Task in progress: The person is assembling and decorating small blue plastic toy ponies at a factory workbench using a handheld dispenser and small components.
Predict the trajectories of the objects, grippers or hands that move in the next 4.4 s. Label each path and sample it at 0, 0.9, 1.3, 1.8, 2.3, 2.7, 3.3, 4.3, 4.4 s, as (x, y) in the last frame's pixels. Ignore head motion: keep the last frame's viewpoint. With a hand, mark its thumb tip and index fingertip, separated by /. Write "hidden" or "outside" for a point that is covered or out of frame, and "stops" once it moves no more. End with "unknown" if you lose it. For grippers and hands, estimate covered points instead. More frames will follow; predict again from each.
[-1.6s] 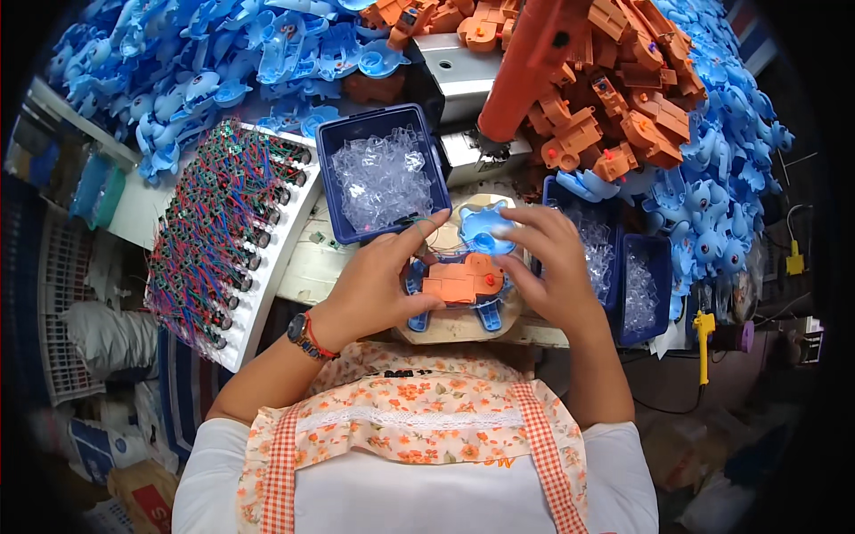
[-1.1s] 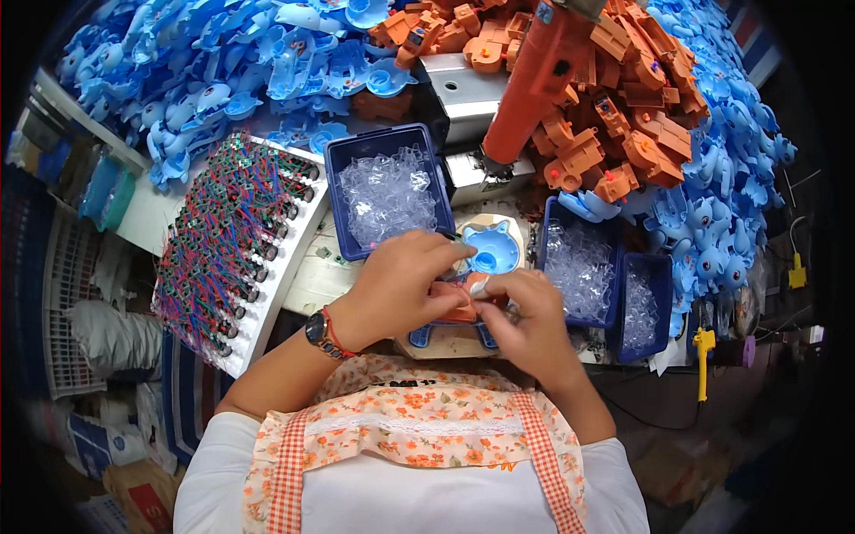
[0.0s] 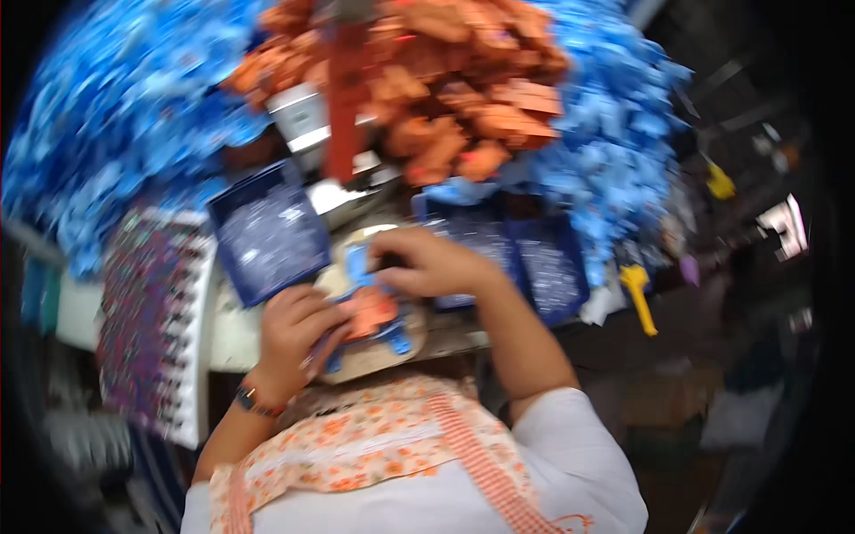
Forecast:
orange plastic gearbox: (370, 311) (346, 313) (371, 310) (365, 314) (365, 313) (350, 321) stops
left hand: (341, 327)/(339, 315) (321, 334)/(324, 323) (351, 338)/(352, 323) (343, 346)/(348, 323) (344, 351)/(348, 322) (304, 344)/(304, 310) (298, 328)/(296, 326) (312, 341)/(306, 340) (313, 341)/(306, 340)
right hand: (376, 283)/(371, 266) (352, 277)/(355, 277) (382, 274)/(370, 263) (379, 285)/(371, 276) (382, 285)/(371, 276) (393, 284)/(377, 271) (324, 328)/(302, 306) (335, 357)/(329, 327) (336, 358)/(329, 327)

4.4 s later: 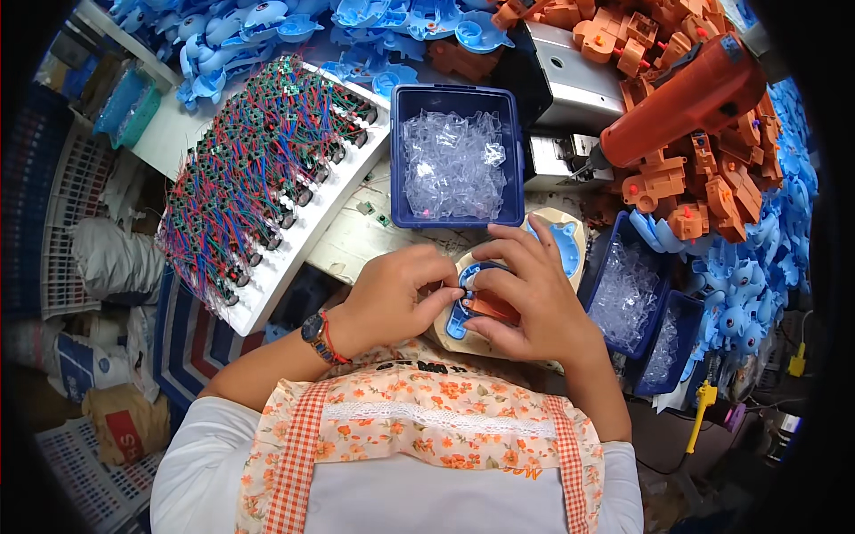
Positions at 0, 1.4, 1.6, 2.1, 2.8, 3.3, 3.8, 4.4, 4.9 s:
left hand: (454, 293)/(447, 287) (475, 282)/(483, 270) (494, 289)/(502, 273) (493, 258)/(507, 233) (486, 275)/(515, 248) (489, 283)/(505, 262) (496, 287)/(503, 278) (491, 276)/(506, 263) (492, 270)/(497, 262)
right hand: (471, 325)/(484, 291) (517, 342)/(533, 325) (531, 332)/(541, 322) (535, 293)/(548, 278) (556, 277)/(562, 265) (542, 266)/(552, 256) (544, 267)/(554, 262) (541, 295)/(542, 281) (512, 296)/(527, 296)

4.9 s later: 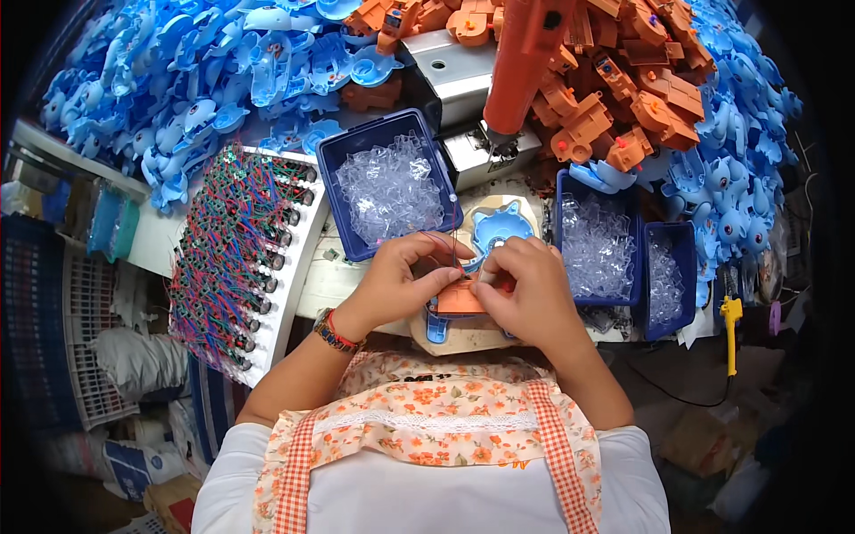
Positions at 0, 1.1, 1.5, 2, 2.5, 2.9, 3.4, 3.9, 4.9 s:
left hand: (453, 272)/(456, 262) (459, 302)/(466, 287) (458, 309)/(473, 295) (466, 310)/(476, 295) (473, 313)/(487, 294) (470, 314)/(494, 297) (466, 316)/(493, 305) (468, 321)/(492, 309) (474, 322)/(496, 310)
right hand: (481, 288)/(494, 283) (479, 284)/(491, 279) (492, 325)/(497, 299) (535, 310)/(539, 303) (551, 312)/(561, 309) (552, 320)/(554, 318) (550, 310)/(551, 307) (536, 294)/(540, 283) (531, 304)/(538, 296)

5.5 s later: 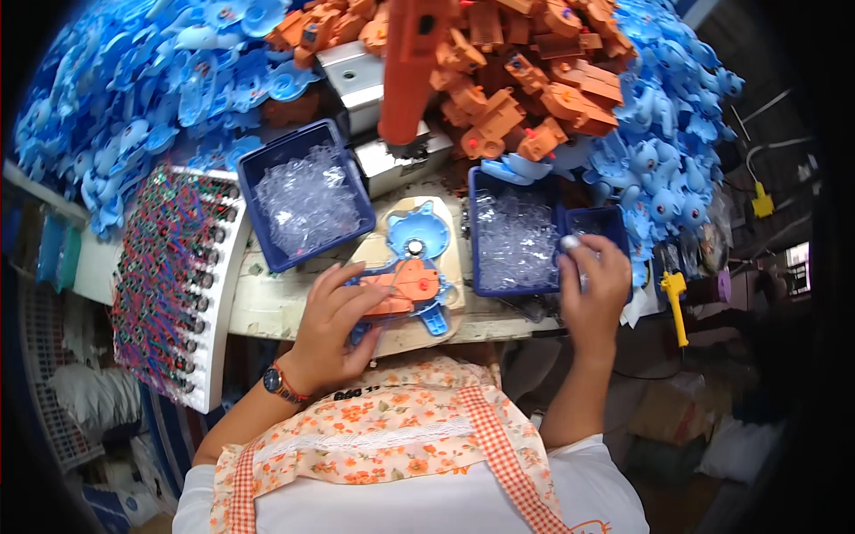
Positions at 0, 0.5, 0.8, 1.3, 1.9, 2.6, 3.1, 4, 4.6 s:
small clear plastic piece: hidden hidden (585, 239) (602, 229) (469, 296) (457, 300) (444, 300) hidden hidden
blue pony shell half with painted eye: hidden hidden hidden hidden hidden hidden hidden (667, 163) (712, 205)
right hand: (567, 265)/(572, 253) (586, 242)/(590, 227) (579, 242)/(586, 234) (599, 231)/(604, 216) (463, 302)/(473, 290) (466, 311)/(466, 298) (450, 311)/(457, 303) (660, 164)/(680, 156) (718, 221)/(728, 196)

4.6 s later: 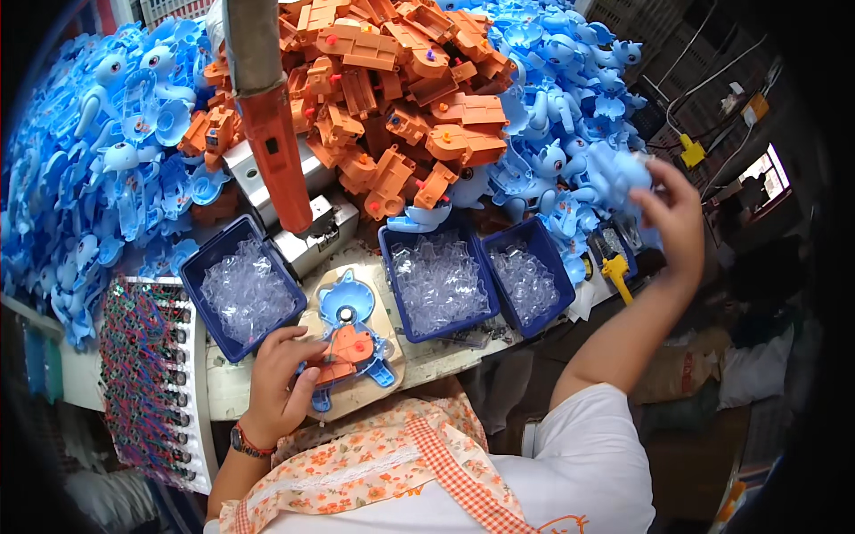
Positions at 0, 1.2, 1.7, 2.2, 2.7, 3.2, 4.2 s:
blue pony shell half with painted eye: (620, 183) (284, 336) (298, 346) (302, 344) (319, 335) (293, 358) (327, 342)
left hand: (315, 371)/(323, 348) (290, 368)/(284, 344) (302, 382)/(293, 354) (313, 385)/(298, 364) (293, 361)/(285, 337) (350, 394)/(338, 379) (299, 387)/(279, 342)
right hand: (630, 196)/(635, 167) (337, 404)/(326, 402) (317, 374)/(312, 370) (321, 370)/(316, 370) (337, 340)/(313, 306) (338, 350)/(309, 333) (366, 389)/(352, 362)

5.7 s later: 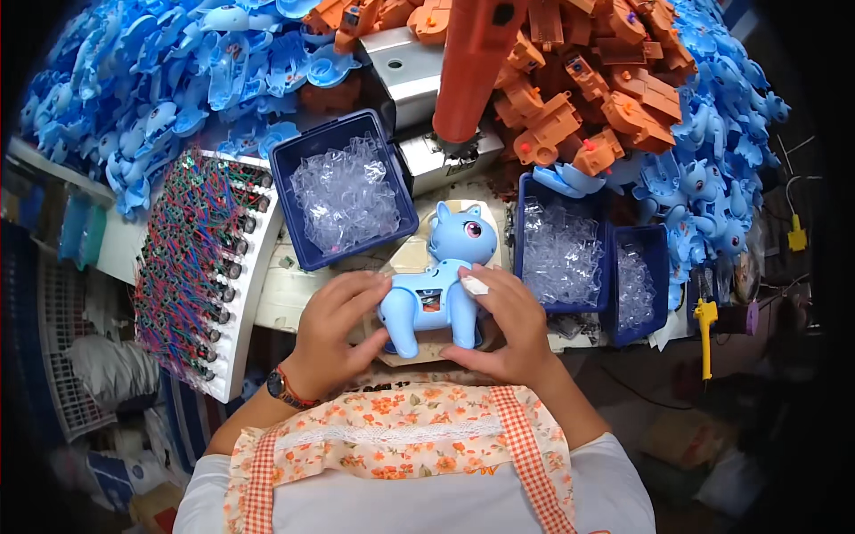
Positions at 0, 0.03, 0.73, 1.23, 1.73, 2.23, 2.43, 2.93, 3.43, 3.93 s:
blue pony shell half with painted eye: (442, 283) (442, 283) (439, 287) (457, 289) stops
orange electric screwdriver: (474, 61) (474, 61) (474, 61) (480, 58) (532, 86) (568, 111) (550, 102) (543, 115) (534, 114) (521, 114)
left hand: (385, 336)/(389, 286) (385, 336)/(389, 287) (457, 259)/(458, 219) (468, 263)/(469, 219) (468, 270)/(467, 229) (466, 269)/(462, 229) stops
right hand: (444, 351)/(464, 285) (444, 352)/(464, 287) (440, 347)/(460, 299) (417, 68)/outside (495, 75)/(513, 46) (504, 83)/(529, 68) (504, 79)/(517, 65) (488, 102)/(495, 98) (471, 106)/(483, 101) (454, 115)/(474, 104)

